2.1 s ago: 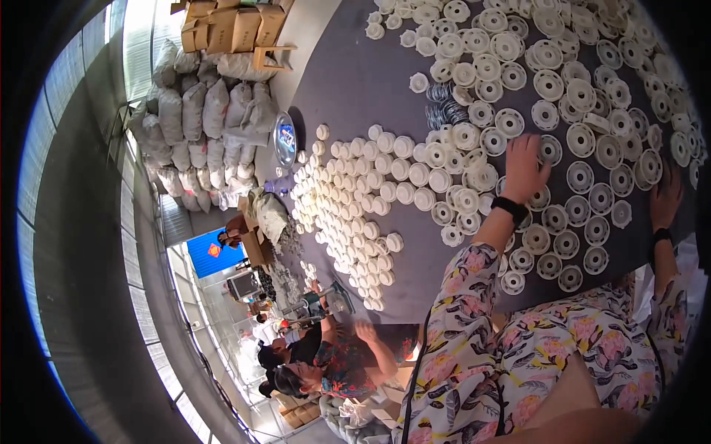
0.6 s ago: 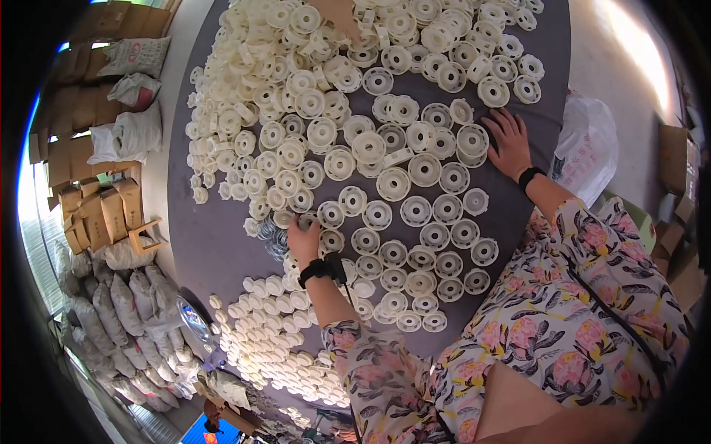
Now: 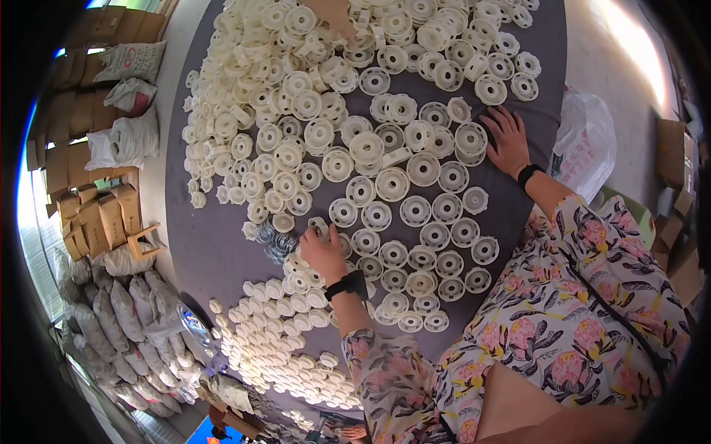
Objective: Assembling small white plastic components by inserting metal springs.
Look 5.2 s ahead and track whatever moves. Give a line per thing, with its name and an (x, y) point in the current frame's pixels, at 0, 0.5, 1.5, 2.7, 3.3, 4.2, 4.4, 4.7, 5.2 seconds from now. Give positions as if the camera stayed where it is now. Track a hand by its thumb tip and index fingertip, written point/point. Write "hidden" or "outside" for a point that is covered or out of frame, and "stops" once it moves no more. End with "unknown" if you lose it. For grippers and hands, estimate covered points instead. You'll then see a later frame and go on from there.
white plastic disc housing: (318, 229) (312, 218) (313, 213) stops
white plastic disc housing: hidden hidden (295, 245) (315, 247) stops
white plastic disc housing: hidden hidden hidden (300, 265) (376, 346) (376, 338) stops
white plastic disc housing: hidden hidden hidden hidden hidden (353, 349) (357, 343) (357, 339) (377, 350)
left hand: (331, 227)/(313, 227) (319, 235)/(309, 227) (288, 250)/(283, 250) (313, 264)/(292, 261) (383, 343)/(374, 350) (357, 344)/(347, 348) (365, 334)/(347, 338) (370, 330)/(344, 337) (366, 352)/(356, 364)

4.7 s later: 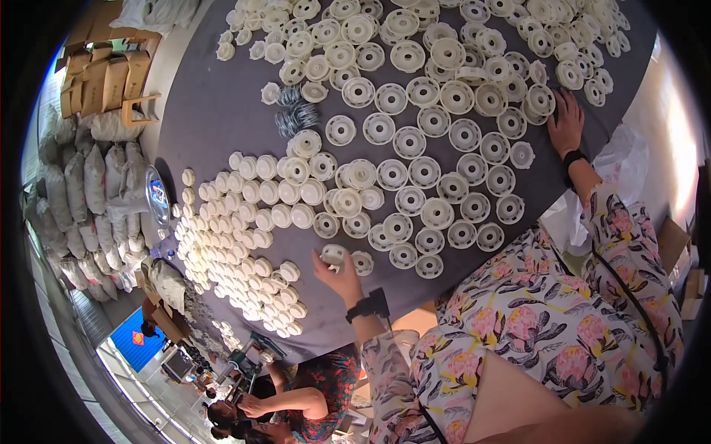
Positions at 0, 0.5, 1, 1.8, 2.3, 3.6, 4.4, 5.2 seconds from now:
white plastic disc housing: (333, 256) (345, 280) (343, 274) (343, 274) (343, 274) (343, 274) (343, 274) hidden
white plastic disc housing: (359, 173) (359, 173) (357, 177) (392, 286) hidden hidden hidden hidden
white plastic disc housing: hidden hidden hidden hidden hidden (394, 260) (403, 287) (407, 277)
left hand: (349, 253)/(318, 251) (332, 278)/(315, 288) (375, 181)/(349, 159) (405, 288)/(383, 291) (364, 209)/(334, 198) (441, 261)/(397, 244) (415, 282)/(384, 288) (333, 165)/(305, 164)

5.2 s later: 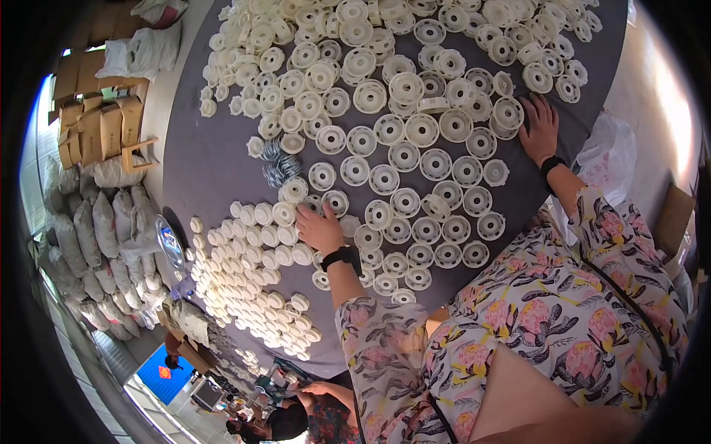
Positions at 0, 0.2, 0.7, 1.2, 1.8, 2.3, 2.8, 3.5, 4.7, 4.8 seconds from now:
white plastic disc housing: (311, 206) (316, 202) (327, 209) (323, 204) (329, 208) stops
white plastic round cap: hidden hidden hidden (296, 188) (296, 188) (298, 188) (302, 254) (299, 251) hidden hidden
left hand: (324, 202)/(299, 205) (330, 202)/(302, 203) (332, 213)/(312, 203) (338, 207)/(310, 194) (371, 241)/(358, 242) (311, 193)/(286, 179) (291, 270)/(286, 271) (303, 247)/(286, 252) (326, 307)/(313, 307) (326, 308)/(318, 313)

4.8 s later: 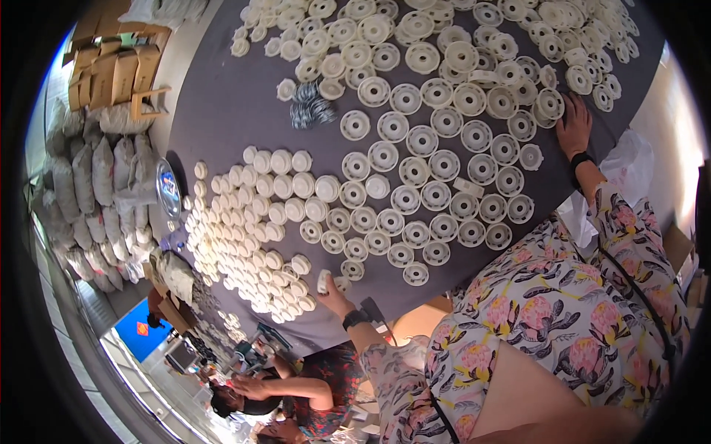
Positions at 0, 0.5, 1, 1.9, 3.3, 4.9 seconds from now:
white plastic disc housing: (324, 282) (365, 287) (378, 278) (384, 271) hidden hidden
left hand: (328, 276)/(316, 281) (376, 279)/(353, 279) (332, 255)/(308, 256) (424, 267)/(379, 268) (474, 124)/(457, 97) (460, 85)/(455, 77)
right hand: (560, 114)/(564, 93) (560, 112)/(565, 92) (560, 113)/(566, 93) (558, 114)/(561, 94) (550, 118)/(553, 92) (507, 112)/(515, 93)

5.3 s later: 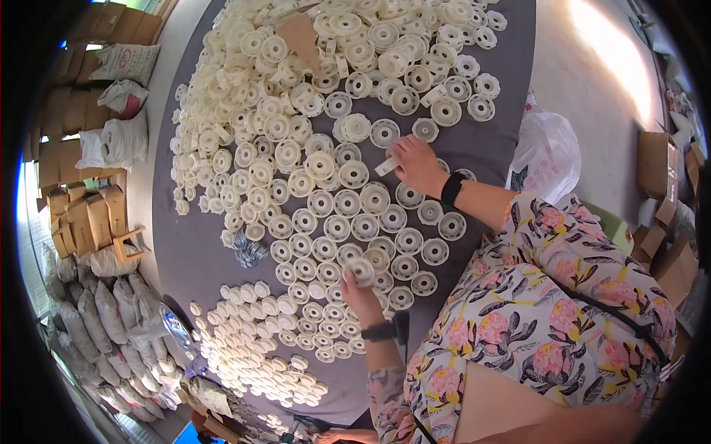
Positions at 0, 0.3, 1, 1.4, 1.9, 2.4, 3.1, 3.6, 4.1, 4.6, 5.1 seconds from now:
bunch of metal springs: (252, 253) (252, 253) (252, 253) (252, 253) (252, 253) (252, 253) (252, 253) (255, 246) (280, 345) (334, 355) (324, 340)
white plastic disc housing: (359, 271) (409, 330) (391, 340) stops
white plastic disc housing: hidden hidden (425, 239) (444, 251) (441, 239) hidden hidden hidden hidden hidden hidden
white plastic disc housing: hidden hidden (378, 248) (372, 262) (362, 366) (352, 368) stops
left hand: (347, 274)/(349, 268) (398, 325)/(401, 320) (399, 287)/(384, 280) (386, 266)/(382, 258) (383, 352)/(375, 354) (373, 350)/(357, 354) (306, 339)/(284, 340) (299, 349)/(279, 348) (306, 342)/(286, 332) (365, 360)/(354, 362) (332, 347)/(318, 353)
right hand: (397, 173)/(392, 159) (403, 199)/(387, 179) (435, 247)/(416, 232) (455, 264)/(441, 248) (450, 265)/(432, 239) (412, 276)/(384, 257) (305, 326)/(272, 312) (278, 246)/(254, 239) (283, 325)/(288, 328) (332, 350)/(343, 335) (318, 322)/(331, 324)

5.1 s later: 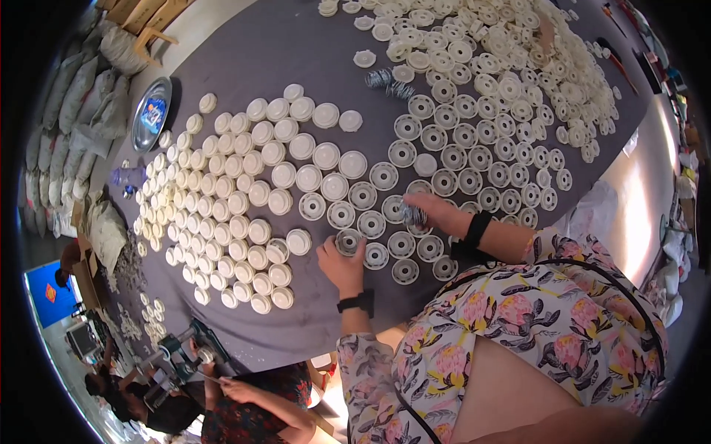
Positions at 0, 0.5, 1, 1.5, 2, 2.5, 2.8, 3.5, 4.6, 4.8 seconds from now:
bunch of metal springs: (413, 213) (404, 246) (417, 252) (409, 245) (409, 222) (414, 187) (415, 197) (410, 220) (421, 224) (410, 233)
left hand: (359, 242)/(336, 240) (412, 257)/(386, 244) (418, 262)/(398, 254) (415, 252)/(392, 249) (403, 233)/(411, 250) (350, 217)/(334, 227) (380, 216)/(356, 213) (412, 232)/(396, 225) (416, 241)/(401, 240) (399, 227)/(386, 220)
right hand: (405, 195)/(405, 208) (387, 227)/(403, 246) (397, 234)/(412, 249) (394, 232)/(399, 241) (397, 215)/(395, 214) (412, 167)/(405, 174) (404, 185)/(401, 196) (401, 208)/(403, 211) (403, 206)/(410, 217) (399, 217)/(407, 226)

